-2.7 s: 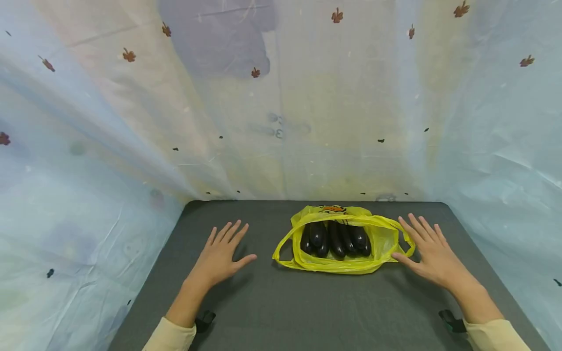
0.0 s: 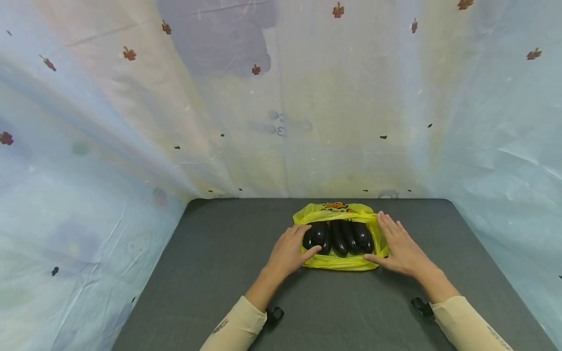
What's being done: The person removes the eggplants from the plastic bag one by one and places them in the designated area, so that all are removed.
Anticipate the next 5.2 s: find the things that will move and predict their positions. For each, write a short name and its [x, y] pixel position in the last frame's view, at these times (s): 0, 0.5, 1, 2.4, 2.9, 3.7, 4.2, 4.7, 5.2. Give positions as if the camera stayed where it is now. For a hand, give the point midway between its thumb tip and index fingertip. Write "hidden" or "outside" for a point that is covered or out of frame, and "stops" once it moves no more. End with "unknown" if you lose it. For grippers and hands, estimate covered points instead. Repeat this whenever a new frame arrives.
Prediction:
dark purple eggplant: [319, 232] [319, 232] [319, 231] [316, 233] [308, 234] [293, 235] [278, 233] [264, 226] [263, 228]
left hand: [312, 238] [314, 236] [315, 235] [312, 235] [300, 240] [281, 245] [264, 243] [252, 236] [254, 237]

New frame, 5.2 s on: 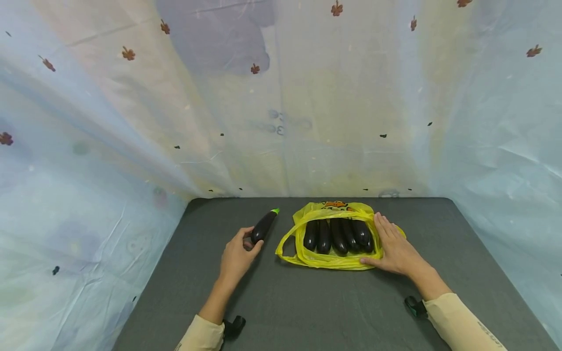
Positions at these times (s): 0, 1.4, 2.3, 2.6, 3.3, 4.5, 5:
left hand: [254, 236] [263, 246] [263, 246] [263, 246] [276, 238] [310, 240] [308, 239]

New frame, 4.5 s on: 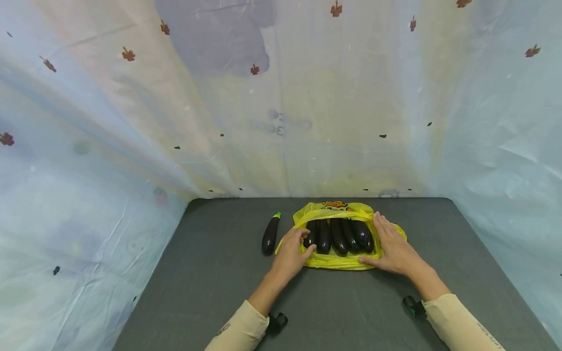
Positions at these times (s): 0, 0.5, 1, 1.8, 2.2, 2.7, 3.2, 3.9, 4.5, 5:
dark purple eggplant: [311, 235] [311, 235] [310, 236] [310, 236] [311, 237] [311, 236] [310, 239] [307, 243] [298, 241] [290, 242]
left hand: [310, 240] [308, 239] [308, 239] [309, 239] [308, 240] [307, 240] [304, 245] [298, 253] [286, 254] [278, 256]

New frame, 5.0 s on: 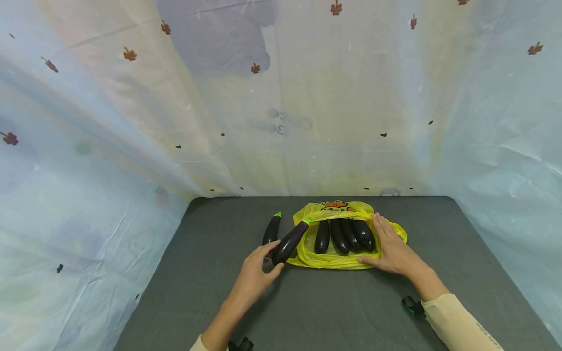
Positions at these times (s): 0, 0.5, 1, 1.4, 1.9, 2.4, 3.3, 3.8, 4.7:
dark purple eggplant: [291, 241] [277, 235] [262, 228] [256, 227] stops
left hand: [278, 255] [264, 249] [252, 241] stops

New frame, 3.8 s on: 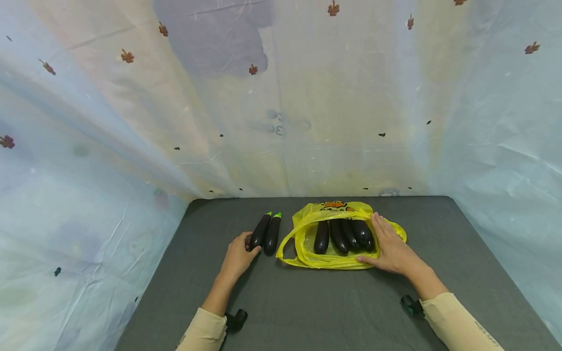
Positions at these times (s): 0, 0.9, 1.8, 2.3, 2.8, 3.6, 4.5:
left hand: [252, 241] [249, 240] [268, 234] [294, 240] [307, 243] [315, 241] [318, 244]

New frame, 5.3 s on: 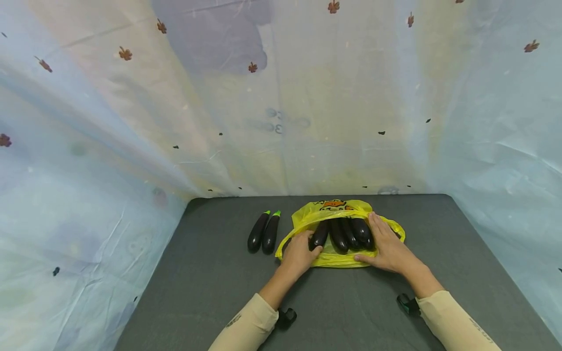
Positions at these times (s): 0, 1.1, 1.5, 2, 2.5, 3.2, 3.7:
dark purple eggplant: [320, 235] [311, 240] [308, 242] [300, 243] [290, 237] [265, 227] [249, 223]
left hand: [314, 241] [302, 250] [296, 252] [288, 252] [277, 248] [253, 239] [239, 236]

